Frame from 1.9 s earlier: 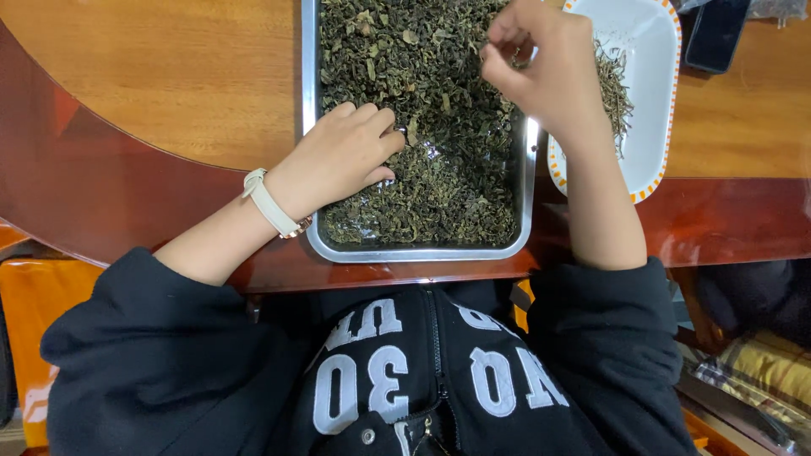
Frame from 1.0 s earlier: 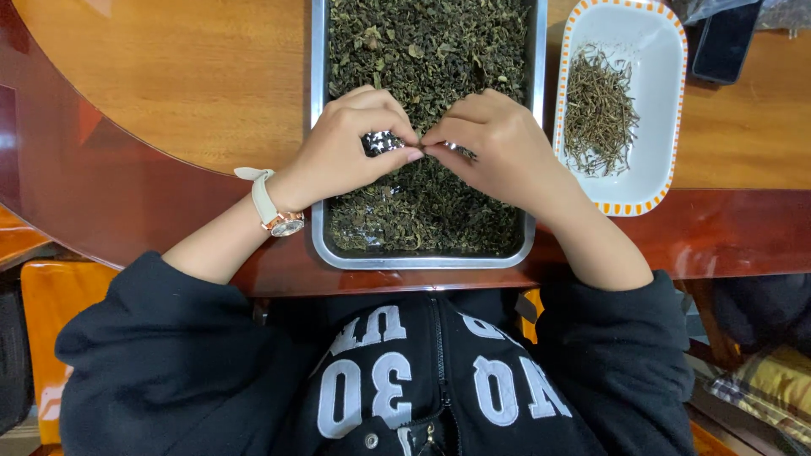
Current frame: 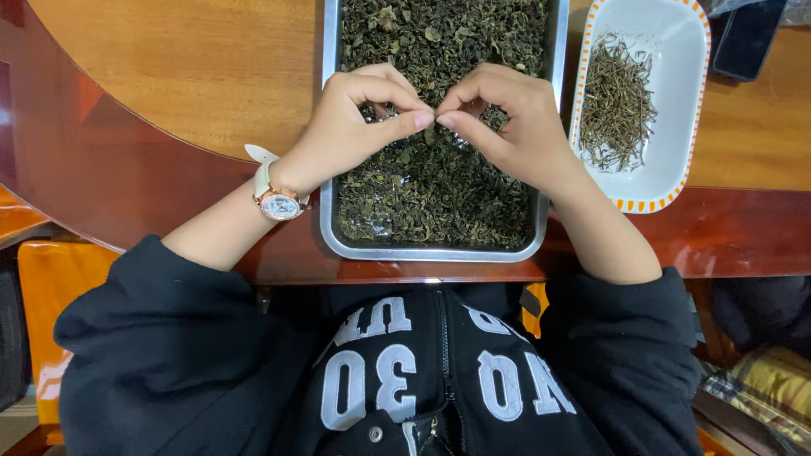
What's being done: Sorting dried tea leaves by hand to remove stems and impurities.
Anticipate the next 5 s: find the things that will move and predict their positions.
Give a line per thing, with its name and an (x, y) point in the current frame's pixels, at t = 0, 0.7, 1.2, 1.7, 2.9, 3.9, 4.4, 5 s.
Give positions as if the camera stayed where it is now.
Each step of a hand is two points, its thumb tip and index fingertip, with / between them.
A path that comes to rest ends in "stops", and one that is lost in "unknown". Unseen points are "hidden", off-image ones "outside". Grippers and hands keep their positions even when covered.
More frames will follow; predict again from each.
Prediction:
left hand: (432, 120)/(430, 118) (422, 108)/(415, 113) (411, 76)/(391, 99) (410, 77)/(386, 117) (431, 129)/(425, 131) (438, 150)/(435, 128) (410, 97)/(410, 84) (410, 165)/(412, 106)

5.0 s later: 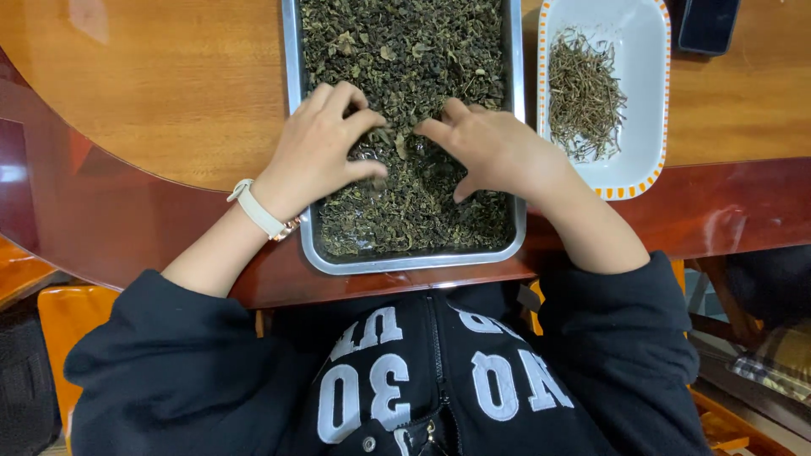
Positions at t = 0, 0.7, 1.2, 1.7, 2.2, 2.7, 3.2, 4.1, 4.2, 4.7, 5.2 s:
handful of dried tea leaves: hidden hidden hidden hidden hidden hidden hidden (414, 155) (419, 127) hidden hidden
left hand: (386, 177)/(381, 121) (380, 161)/(388, 122) (368, 136)/(384, 137) (387, 171)/(385, 160) (373, 135)/(371, 141) (385, 144)/(383, 139) (372, 202)/(366, 159) (400, 171)/(404, 138) (405, 142)/(407, 112) (395, 124)/(387, 141) (385, 141)/(384, 158)
right hand: (460, 206)/(420, 131) (419, 157)/(399, 115) (448, 136)/(439, 136) (421, 199)/(403, 156) (452, 124)/(441, 104) (485, 97)/(479, 113) (476, 198)/(446, 139) (434, 167)/(419, 142) (440, 137)/(425, 109) (441, 143)/(446, 139) (448, 179)/(450, 178)

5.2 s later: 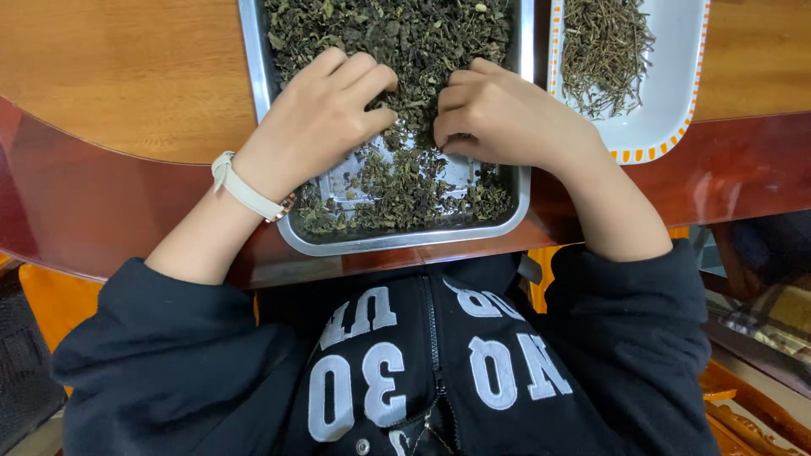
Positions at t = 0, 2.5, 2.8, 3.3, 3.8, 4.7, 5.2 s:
left hand: (370, 101)/(370, 122) (357, 108)/(387, 110) (365, 105)/(381, 113) (362, 104)/(377, 116) (367, 105)/(383, 114) (376, 126)/(385, 117) (373, 118)/(390, 118)
right hand: (445, 144)/(448, 143) (571, 30)/(560, 42) (452, 141)/(457, 146) (442, 153)/(445, 154) (444, 146)/(447, 147) (442, 150)/(448, 152) (453, 146)/(450, 145)

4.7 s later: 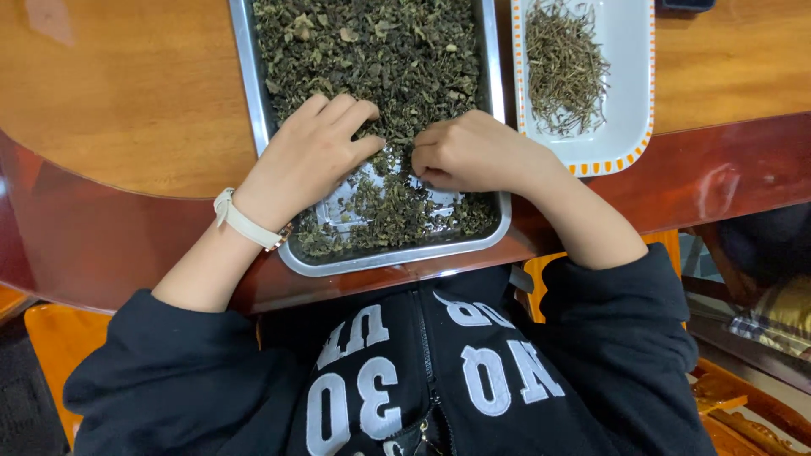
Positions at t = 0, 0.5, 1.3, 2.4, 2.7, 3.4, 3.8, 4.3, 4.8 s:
left hand: (363, 155)/(370, 148) (360, 149)/(375, 148) (348, 139)/(373, 143) stops
right hand: (425, 174)/(431, 175) (434, 169)/(432, 169) (441, 170)/(441, 168) (564, 51)/(556, 38) (437, 167)/(444, 167) (434, 150)/(439, 151) (452, 138)/(446, 142) (438, 158)/(444, 160) (429, 170)/(425, 170)

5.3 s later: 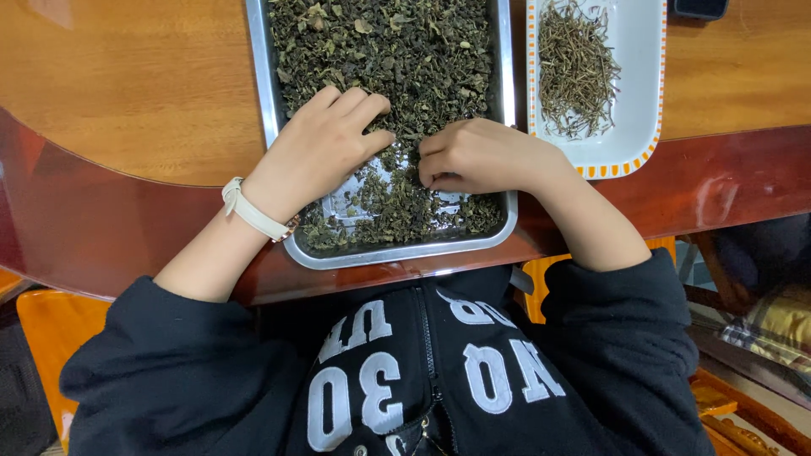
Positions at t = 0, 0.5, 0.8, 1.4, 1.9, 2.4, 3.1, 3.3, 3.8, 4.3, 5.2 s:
right hand: (431, 183)/(436, 183) (457, 163)/(449, 156) (567, 48)/(554, 46) (451, 167)/(452, 169) (432, 175)/(439, 171) (609, 21)/(599, 33) (409, 232)/(396, 212) (415, 193)/(408, 193) (425, 164)/(429, 167) (432, 171)/(432, 171) (438, 161)/(438, 161)

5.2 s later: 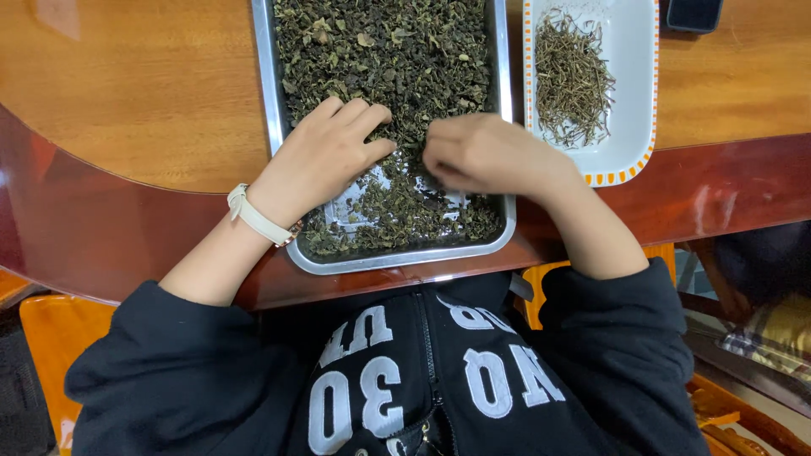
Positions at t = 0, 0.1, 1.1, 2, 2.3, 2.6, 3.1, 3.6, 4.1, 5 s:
left hand: (371, 158)/(382, 150) (371, 159)/(382, 151) (349, 130)/(358, 145) (348, 129)/(348, 145) (348, 131)/(348, 140) (342, 138)/(336, 147) (356, 158)/(344, 168) (350, 128)/(339, 156) (355, 120)/(348, 137) (380, 127)/(372, 107)
right hand: (437, 169)/(437, 169) (449, 154)/(448, 153) (446, 126)/(437, 129) (489, 83)/(479, 92) (552, 83)/(537, 66) (391, 155)/(390, 158) (388, 145)/(394, 144) (382, 150)/(388, 148) (404, 124)/(405, 124) (402, 131)/(391, 102)

